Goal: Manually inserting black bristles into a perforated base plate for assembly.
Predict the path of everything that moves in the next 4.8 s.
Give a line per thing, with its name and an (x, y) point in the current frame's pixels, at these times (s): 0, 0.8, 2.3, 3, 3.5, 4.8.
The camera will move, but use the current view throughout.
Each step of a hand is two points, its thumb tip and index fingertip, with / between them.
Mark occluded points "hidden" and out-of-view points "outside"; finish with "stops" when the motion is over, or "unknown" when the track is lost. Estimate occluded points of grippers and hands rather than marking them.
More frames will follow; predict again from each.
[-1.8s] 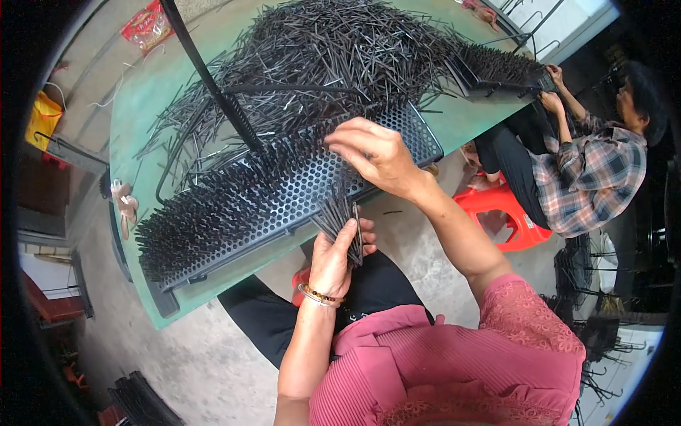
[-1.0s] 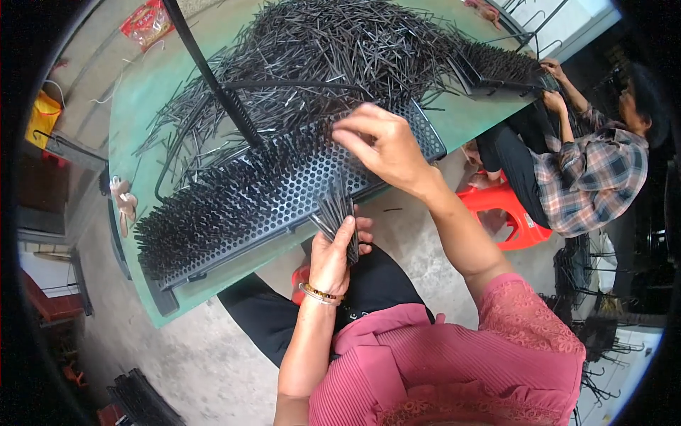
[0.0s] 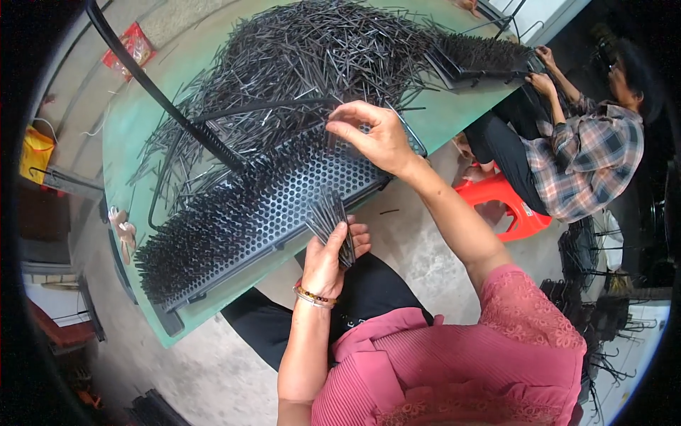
bundle of black bristles: (333, 223) (331, 226) (311, 240) (315, 240) (315, 242) (320, 230)
small pinch of black bristles: hidden hidden (318, 216) (291, 164) (290, 173) hidden
left hand: (344, 223)/(352, 219) (341, 228)/(347, 221) (325, 240)/(331, 234) (329, 243)/(332, 229) (329, 243)/(333, 231) (329, 225)/(339, 219)
right hand: (333, 130)/(333, 120) (333, 141)/(333, 132) (306, 193)/(304, 194) (296, 152)/(292, 143) (297, 171)/(289, 159) (317, 142)/(312, 125)

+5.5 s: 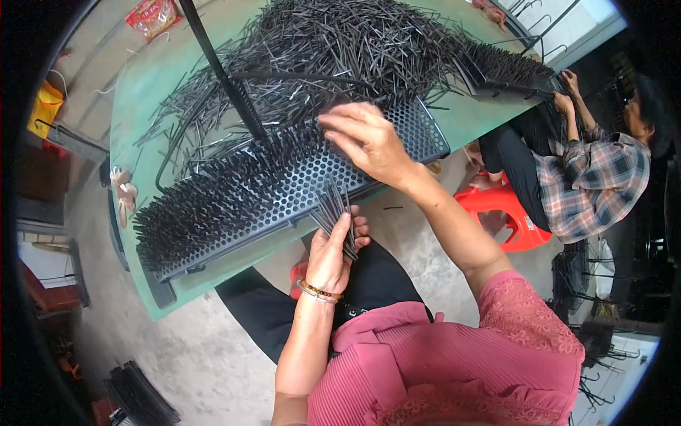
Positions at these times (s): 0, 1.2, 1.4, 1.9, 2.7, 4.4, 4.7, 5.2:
bundle of black bristles: (336, 214) (336, 214) (338, 212) (338, 215) (330, 217) stops
right hand: (334, 136)/(327, 119) (363, 137)/(360, 125) (354, 124)/(349, 111) (346, 137)/(340, 121) (337, 192)/(336, 179) (309, 165)/(297, 154) (309, 162)/(296, 150) (313, 163)/(289, 151)

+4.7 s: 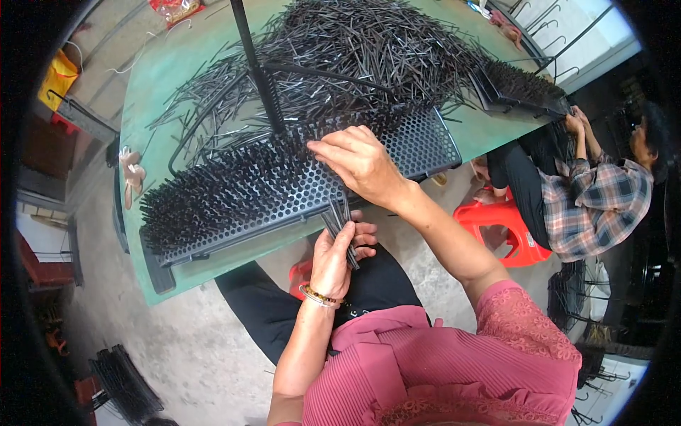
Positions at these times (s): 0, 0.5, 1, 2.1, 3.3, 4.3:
left hand: (350, 222)/(358, 214) (348, 219)/(356, 211) (346, 220)/(359, 212) (351, 213)/(358, 208) (361, 222)/(368, 212) (365, 219)/(372, 206)
right hand: (326, 159)/(315, 145) (330, 160)/(308, 145) (332, 158)/(312, 142) (349, 131)/(347, 121) (336, 150)/(331, 138) (358, 194)/(352, 191)

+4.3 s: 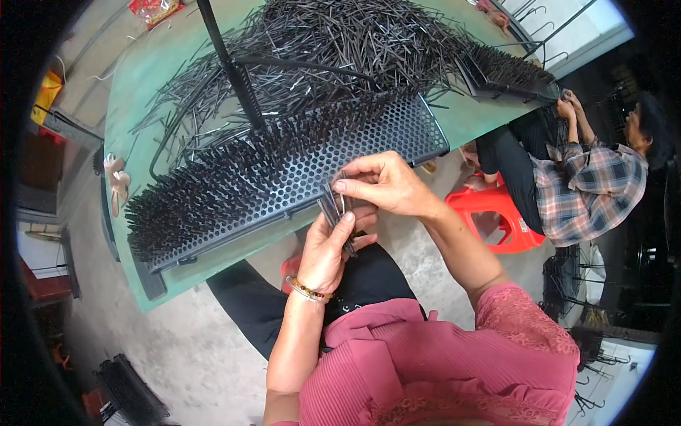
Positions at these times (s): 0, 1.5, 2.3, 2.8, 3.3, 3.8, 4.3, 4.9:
bundle of black bristles: (337, 213) (340, 220) (341, 219) (341, 217) (339, 219) (334, 238) (338, 239) (339, 240)
small pinch of black bristles: (343, 198) (329, 141) (340, 146) (332, 131) hidden hidden hidden hidden
small pinch of black bristles: hidden hidden hidden hidden hidden (334, 177) (295, 150) (289, 158)
left hand: (350, 213)/(357, 199) (345, 213)/(349, 202) (348, 212)/(352, 202) (345, 210)/(350, 200) (342, 212)/(348, 202) (336, 216)/(349, 207) (345, 233)/(350, 213) (344, 234)/(351, 214)
right hand: (341, 188)/(336, 185) (336, 138)/(335, 126) (348, 140)/(344, 126) (339, 132)/(336, 120) (338, 138)/(334, 122) (332, 156)/(328, 155) (296, 142)/(296, 132) (293, 156)/(290, 138)

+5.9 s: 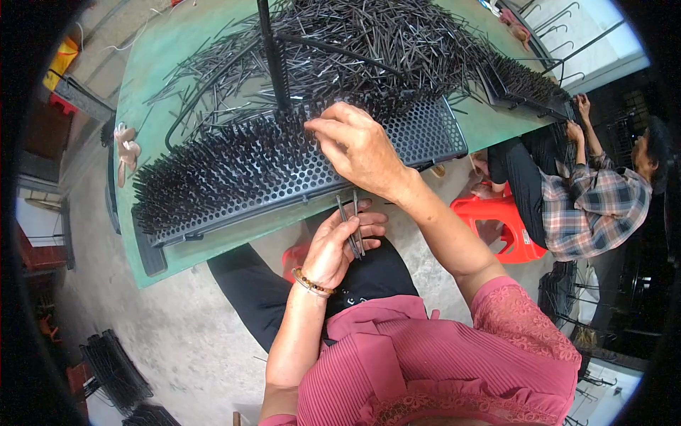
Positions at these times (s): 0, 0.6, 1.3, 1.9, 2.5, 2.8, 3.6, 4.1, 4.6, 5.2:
bundle of black bristles: (352, 227) (345, 227) (348, 227) (340, 243) (332, 246) (330, 228) (340, 229) stops
small pinch of black bristles: hidden hidden hidden hidden hidden hidden (362, 122) (334, 133) (329, 136) (332, 141)
left hand: (355, 216)/(366, 204) (354, 219)/(363, 207) (351, 221)/(364, 215) (346, 245)/(357, 224) (335, 242)/(345, 223) (329, 222)/(343, 208) (347, 216)/(361, 208) (348, 225)/(359, 210) (346, 226)/(359, 211) (347, 222)/(364, 211)
right hand: (321, 138)/(313, 125) (321, 150)/(302, 141) (315, 146)/(306, 136) (315, 136)/(314, 129) (316, 120)/(318, 114) (358, 246)/(353, 235) (358, 127)/(352, 123) (340, 135)/(339, 126) (334, 142)/(335, 128) (339, 146)/(337, 134)

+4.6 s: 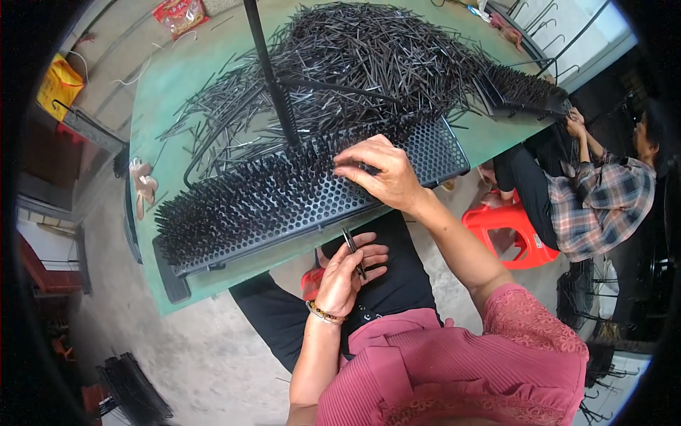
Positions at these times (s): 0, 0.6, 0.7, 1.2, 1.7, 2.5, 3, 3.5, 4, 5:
bundle of black bristles: (354, 253) (358, 254) (355, 253) (350, 240) (341, 229) stops
left hand: (360, 249)/(372, 235) (360, 247)/(376, 234) (356, 245)/(374, 232) (353, 245)/(368, 237) stops
right hand: (342, 174)/(343, 161) (348, 177)/(345, 166) (349, 177)/(346, 166) (351, 226)/(347, 224) (331, 158)/(330, 147) (335, 165)/(333, 156) (336, 170)/(335, 167) (331, 167)/(327, 161) stops

